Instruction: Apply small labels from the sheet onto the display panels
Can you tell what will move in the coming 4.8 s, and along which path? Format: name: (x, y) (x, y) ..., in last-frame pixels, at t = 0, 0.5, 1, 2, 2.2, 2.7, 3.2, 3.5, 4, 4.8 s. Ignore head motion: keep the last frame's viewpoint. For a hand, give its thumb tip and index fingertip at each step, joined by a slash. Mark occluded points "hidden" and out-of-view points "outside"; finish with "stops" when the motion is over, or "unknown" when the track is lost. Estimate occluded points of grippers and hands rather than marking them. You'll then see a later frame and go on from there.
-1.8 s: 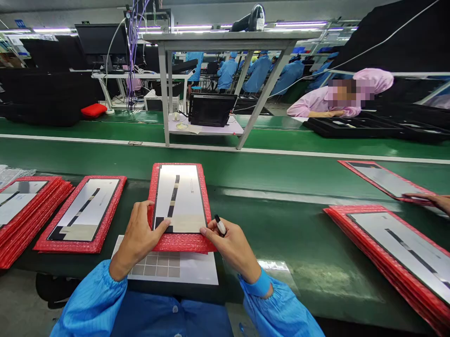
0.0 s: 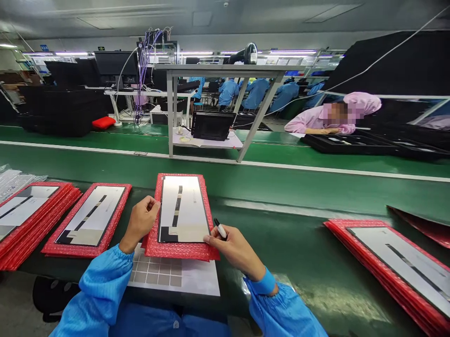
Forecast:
black tweezers with white grip: (221, 230) (220, 234) (229, 235) (281, 263) (282, 264) (283, 263) (291, 274) (263, 279) (265, 283) (254, 287)
display panel on red bubble wrap: (182, 211) (182, 212) (179, 212) (94, 216) (97, 215) (93, 213) stops
left hand: (162, 203)/(158, 209) (161, 200)/(154, 207) (165, 201)/(163, 198) (80, 209)/(73, 206) (95, 223)/(86, 211) (102, 238)/(99, 224) (155, 286)/(165, 284) (197, 321)/(208, 293) (227, 332)/(232, 291) (222, 334)/(232, 292)
right hand: (204, 236)/(214, 243) (203, 237)/(215, 246) (211, 234)/(218, 244) (264, 252)/(267, 261) (264, 251)/(268, 262) (264, 251)/(268, 261) (270, 254)/(268, 265) (247, 264)/(234, 273) (261, 269)/(241, 276) (235, 280)/(235, 280)

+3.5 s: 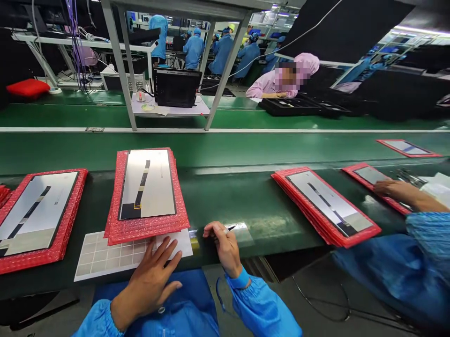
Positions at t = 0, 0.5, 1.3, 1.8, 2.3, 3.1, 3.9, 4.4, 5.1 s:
black tweezers with white grip: (228, 230) (229, 232) (220, 238) (219, 238) (219, 238) (218, 238) (219, 237) (232, 231) (199, 193)
small yellow label: hidden hidden hidden hidden hidden hidden (195, 242) (207, 234) (169, 193)
left hand: (175, 278)/(183, 253) (200, 276)/(204, 245) (197, 278)/(204, 246) (196, 276)/(204, 245) (195, 275)/(204, 245) (196, 275)/(203, 245) (197, 276)/(203, 245) (197, 273)/(204, 244) (116, 190)/(125, 183)
right hand: (214, 222)/(205, 232) (226, 223)/(210, 232) (205, 237)/(205, 237) (205, 237)/(204, 237) (205, 238)/(205, 237) (205, 237)/(204, 238) (204, 237)/(204, 237) (213, 230)/(216, 231) (183, 189)/(191, 190)

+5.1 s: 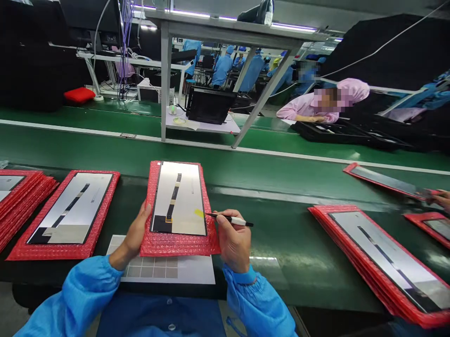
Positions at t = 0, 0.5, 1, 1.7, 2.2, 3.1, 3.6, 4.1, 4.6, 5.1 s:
black tweezers with white grip: (234, 220) (229, 213) (199, 213) (201, 214) (203, 213) (200, 214) (200, 215) (205, 212) (207, 213) (232, 231)
small yellow label: (200, 213) (194, 214) (172, 223) stops
left hand: (147, 201)/(152, 193) (155, 242)/(164, 227) (150, 252)/(167, 227) (152, 251)/(168, 227) (151, 250)/(167, 227) (152, 251)/(168, 227) (152, 264)/(172, 230) (162, 279)/(179, 231) (155, 275)/(175, 237) (149, 274)/(152, 239)
right hand: (217, 213)/(222, 214) (209, 210)/(215, 211) (181, 216)/(191, 217) (183, 214)/(193, 216) (183, 215)/(194, 216) (182, 215)/(193, 218) (183, 216)/(192, 218) (185, 211)/(196, 214) (187, 210)/(197, 213) (211, 224)/(216, 225)

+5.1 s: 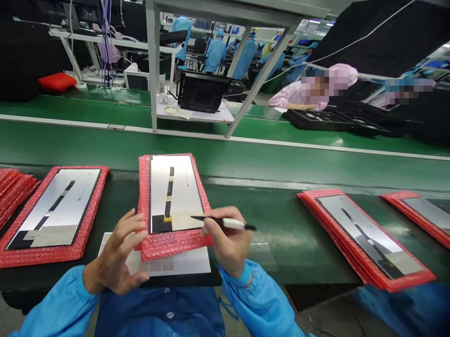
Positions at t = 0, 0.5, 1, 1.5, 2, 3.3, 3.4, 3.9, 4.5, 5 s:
black tweezers with white grip: (229, 223) (250, 250) (212, 251) (209, 248) (209, 249) (206, 211) (203, 208) stops
white sheet of gray labels: (156, 264) (154, 264) (157, 269) (158, 268) (158, 268) (164, 269) stops
left hand: (143, 271)/(144, 236) (168, 299)/(174, 270) (179, 281)/(183, 253) (182, 286)/(184, 255) (182, 286)/(184, 256) (151, 248)/(163, 228) (148, 251)/(162, 227) stops
right hand: (207, 217)/(212, 217) (233, 242)/(236, 245) (194, 247)/(194, 247) (190, 245)/(194, 256) (189, 244)/(190, 252) (186, 213)/(192, 214) (184, 212)/(190, 213) (183, 210)/(188, 212) stops

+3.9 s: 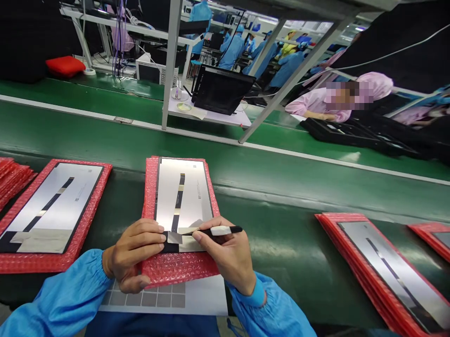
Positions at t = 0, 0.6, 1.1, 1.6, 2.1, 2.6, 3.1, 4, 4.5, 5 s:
black tweezers with white grip: (217, 231) (215, 230) (215, 229) (215, 229) (213, 229) (212, 230) (218, 225) (218, 219) (219, 224) (218, 223)
display panel on red bubble wrap: (183, 205) (183, 206) (183, 205) (184, 205) (184, 206) (183, 206) (184, 206) (186, 204) (189, 211) (191, 211)
left hand: (149, 283)/(169, 247) (149, 282)/(169, 247) (149, 283)/(169, 247) (149, 290)/(172, 248) (150, 290)/(173, 249) (156, 305)/(178, 249) (170, 315)/(184, 248) (151, 303)/(170, 242) (161, 307)/(178, 238) (161, 321)/(177, 242)
right hand: (194, 230)/(199, 232) (193, 230)/(198, 232) (193, 228)/(197, 231) (194, 228)/(198, 231) (194, 229)/(197, 231) (192, 229)/(196, 232) (197, 221)/(201, 225) (197, 217)/(201, 217) (198, 222)/(203, 222) (199, 222)/(203, 223)

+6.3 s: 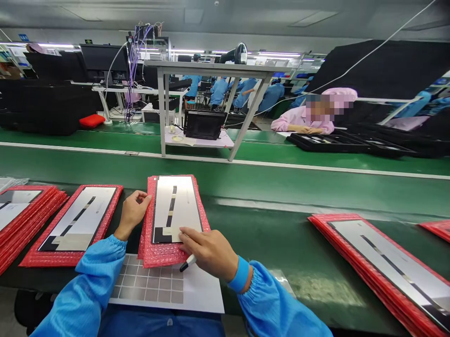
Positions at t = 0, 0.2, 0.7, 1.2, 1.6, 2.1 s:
black tweezers with white grip: (188, 262) (181, 264) (202, 204) (207, 199) (212, 199) (211, 202)
left hand: (151, 195)/(148, 198) (154, 192)/(149, 199) (152, 192)/(151, 195) (152, 193)/(153, 197) (154, 189)/(151, 191) (154, 190)/(151, 189)
right hand: (182, 243)/(178, 237) (182, 242)/(180, 241) (194, 210)/(196, 216) (194, 212)/(200, 212) (196, 212)/(197, 204) (194, 215)/(196, 206)

